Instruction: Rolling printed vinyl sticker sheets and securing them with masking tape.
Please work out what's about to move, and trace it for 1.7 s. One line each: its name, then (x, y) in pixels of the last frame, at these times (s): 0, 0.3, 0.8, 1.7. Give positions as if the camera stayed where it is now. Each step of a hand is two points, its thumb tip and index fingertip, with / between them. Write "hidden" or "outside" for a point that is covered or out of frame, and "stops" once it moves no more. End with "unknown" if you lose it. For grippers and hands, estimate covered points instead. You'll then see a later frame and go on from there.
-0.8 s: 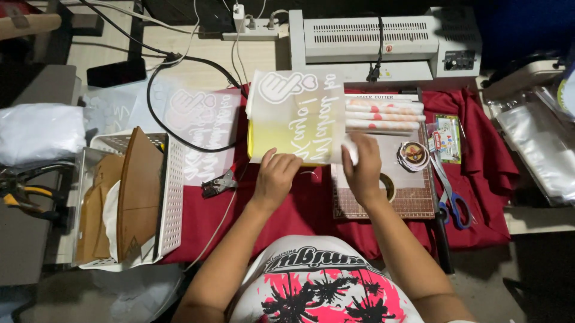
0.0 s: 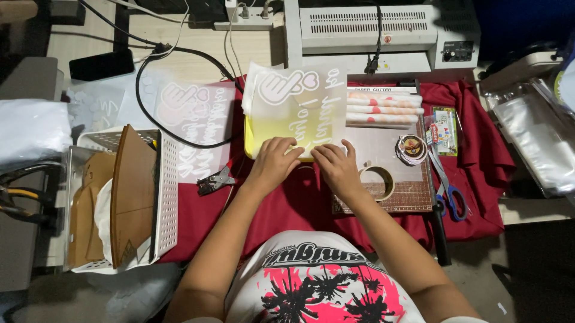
left hand: (299, 165)/(302, 150) (294, 158)/(298, 151) (290, 154)/(296, 147) (289, 152)/(288, 145)

